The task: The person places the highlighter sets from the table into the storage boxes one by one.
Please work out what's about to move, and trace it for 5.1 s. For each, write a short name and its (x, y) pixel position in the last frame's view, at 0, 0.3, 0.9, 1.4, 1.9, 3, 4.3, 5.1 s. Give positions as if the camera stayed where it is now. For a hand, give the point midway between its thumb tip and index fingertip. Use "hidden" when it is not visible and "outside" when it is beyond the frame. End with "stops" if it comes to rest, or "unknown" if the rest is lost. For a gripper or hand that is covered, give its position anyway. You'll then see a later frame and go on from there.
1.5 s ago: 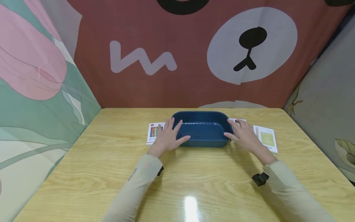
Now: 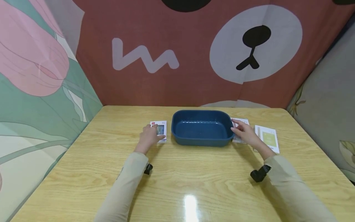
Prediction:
white highlighter box with rainbow picture: (159, 131) (159, 131) (159, 131) (159, 131) (159, 131) (159, 131) (157, 126) (159, 122)
left hand: (162, 132) (162, 132) (161, 132) (159, 131) (158, 132) (152, 129) (151, 123) (152, 119)

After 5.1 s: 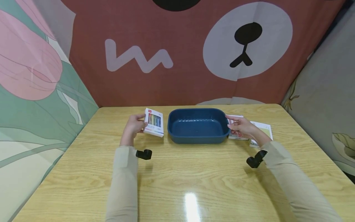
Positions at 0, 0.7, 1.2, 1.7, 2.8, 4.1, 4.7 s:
white highlighter box with rainbow picture: (154, 122) (162, 118) (174, 117) (183, 119) (198, 124) (205, 127) (206, 127)
left hand: (147, 119) (156, 115) (168, 115) (178, 116) (193, 123) (199, 126) (199, 123)

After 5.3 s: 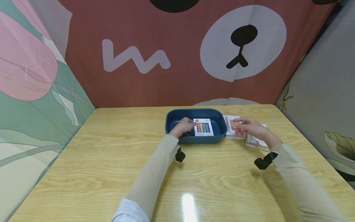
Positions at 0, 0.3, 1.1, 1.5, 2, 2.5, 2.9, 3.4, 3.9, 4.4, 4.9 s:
left hand: (197, 126) (196, 125) (186, 121) (179, 122) (173, 122) (171, 122) stops
right hand: (236, 123) (241, 125) (247, 129) (251, 131) (256, 133) (259, 132) (256, 136) (257, 135) (259, 132) (264, 127) (269, 126)

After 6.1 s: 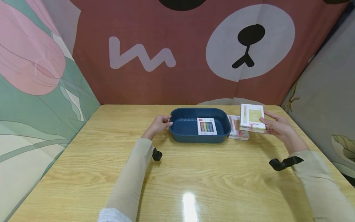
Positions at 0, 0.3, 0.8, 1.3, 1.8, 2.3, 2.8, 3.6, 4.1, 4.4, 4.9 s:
white highlighter box with yellow label: (252, 117) (245, 116) (232, 117) (222, 117) (212, 118) (202, 121) (194, 122) (189, 124) (187, 124) stops
right hand: (264, 115) (255, 113) (243, 113) (231, 114) (220, 114) (209, 117) (201, 119) (196, 122) (195, 123) stops

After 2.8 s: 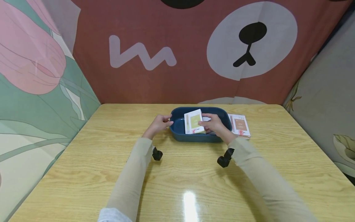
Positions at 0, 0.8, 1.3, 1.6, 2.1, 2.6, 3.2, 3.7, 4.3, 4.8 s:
white highlighter box with yellow label: (194, 121) (190, 123) (188, 123) stops
right hand: (201, 118) (197, 122) (196, 123) (195, 124) (195, 125) (194, 126) (195, 124) (196, 119) (201, 120) (212, 121)

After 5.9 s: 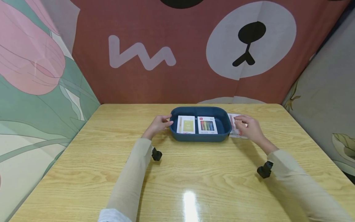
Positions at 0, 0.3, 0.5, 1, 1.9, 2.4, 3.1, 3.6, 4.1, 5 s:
right hand: (237, 120) (239, 122) (240, 123) (239, 126) (237, 131) (237, 131) (240, 128) (246, 123) (249, 123) (252, 119)

